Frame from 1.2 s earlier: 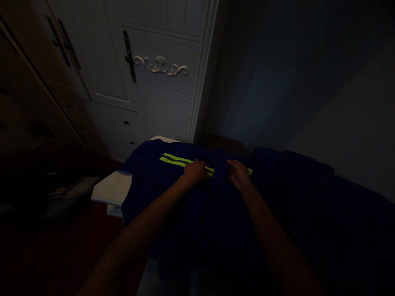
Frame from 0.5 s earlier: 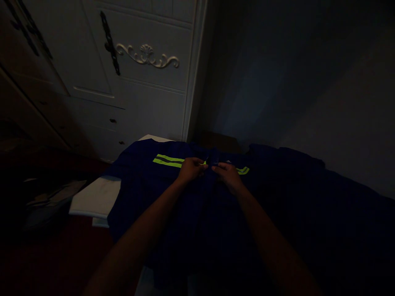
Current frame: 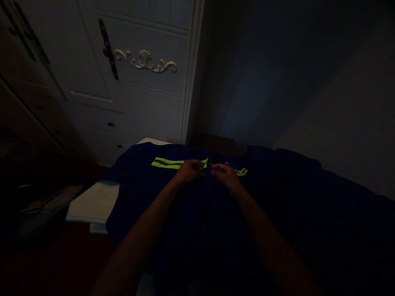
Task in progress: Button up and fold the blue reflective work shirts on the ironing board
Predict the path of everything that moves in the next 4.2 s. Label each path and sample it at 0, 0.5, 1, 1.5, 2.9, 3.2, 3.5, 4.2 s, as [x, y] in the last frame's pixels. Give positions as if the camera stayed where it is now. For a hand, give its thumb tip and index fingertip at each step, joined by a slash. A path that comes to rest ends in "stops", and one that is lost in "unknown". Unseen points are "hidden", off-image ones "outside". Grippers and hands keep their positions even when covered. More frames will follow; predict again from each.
left hand: [203, 176]/[206, 168] [198, 174]/[206, 171] [203, 171]/[205, 173] [201, 171]/[202, 176] stops

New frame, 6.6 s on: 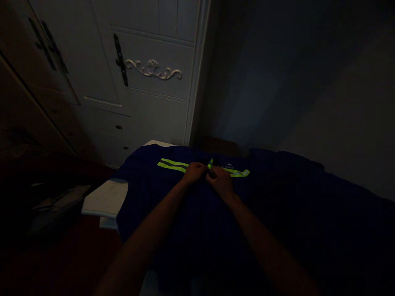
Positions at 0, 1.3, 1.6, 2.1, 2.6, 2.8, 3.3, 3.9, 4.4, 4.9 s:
blue work shirt with reflective stripes: [201, 212] [197, 209] [197, 209] [196, 209] [194, 205] [195, 207] [194, 206] [193, 217] [193, 212] [193, 213]
left hand: [207, 167]/[206, 173] [203, 173]/[204, 175] [205, 173]/[204, 166] [207, 165]/[208, 163] [197, 148]/[197, 146] [197, 160]/[198, 156] [198, 155]/[195, 147] [192, 156]/[189, 155] [190, 151]/[187, 146] [190, 150]/[186, 148]
right hand: [207, 173]/[208, 176] [230, 175]/[225, 175] [230, 181]/[228, 184] [229, 166]/[223, 165] [205, 153]/[205, 149] [210, 156]/[207, 150] [211, 156]/[212, 149] [215, 156]/[216, 151] [208, 154]/[212, 150] [216, 151]/[214, 152]

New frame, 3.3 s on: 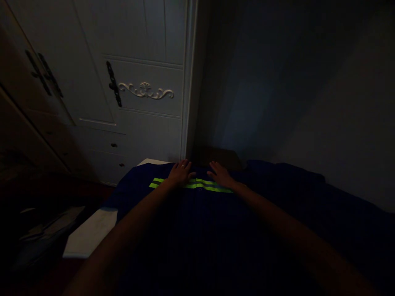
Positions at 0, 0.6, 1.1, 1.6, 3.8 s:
blue work shirt with reflective stripes: [193, 230] [191, 244] [192, 236] [191, 239] [189, 235]
left hand: [194, 173]/[192, 164] [188, 175]/[185, 173] [187, 168]/[183, 163] [186, 168]/[182, 166] [144, 150]/[135, 150]

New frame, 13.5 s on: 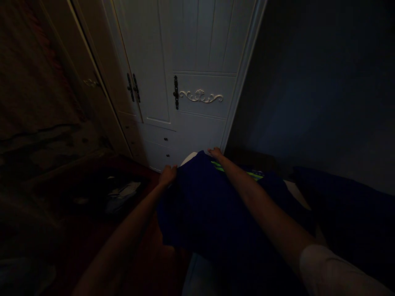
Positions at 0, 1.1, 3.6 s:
blue work shirt with reflective stripes: [230, 214] [232, 230] [234, 229]
left hand: [175, 167]/[174, 171] [174, 211]/[169, 220] [165, 248]/[166, 245]

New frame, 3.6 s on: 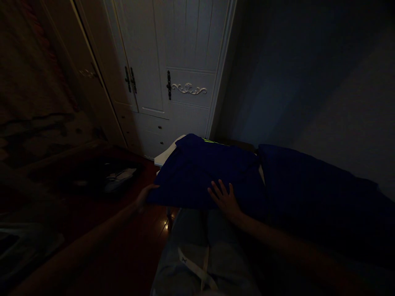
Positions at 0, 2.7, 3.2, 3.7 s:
blue work shirt with reflective stripes: [209, 177] [207, 187] stops
left hand: [161, 187]/[162, 187] [142, 187]/[144, 185] [180, 208]/[184, 208] [177, 196]/[200, 198]
right hand: [220, 198]/[207, 189] [266, 229]/[264, 224] [279, 231]/[275, 223] [247, 230]/[272, 198]

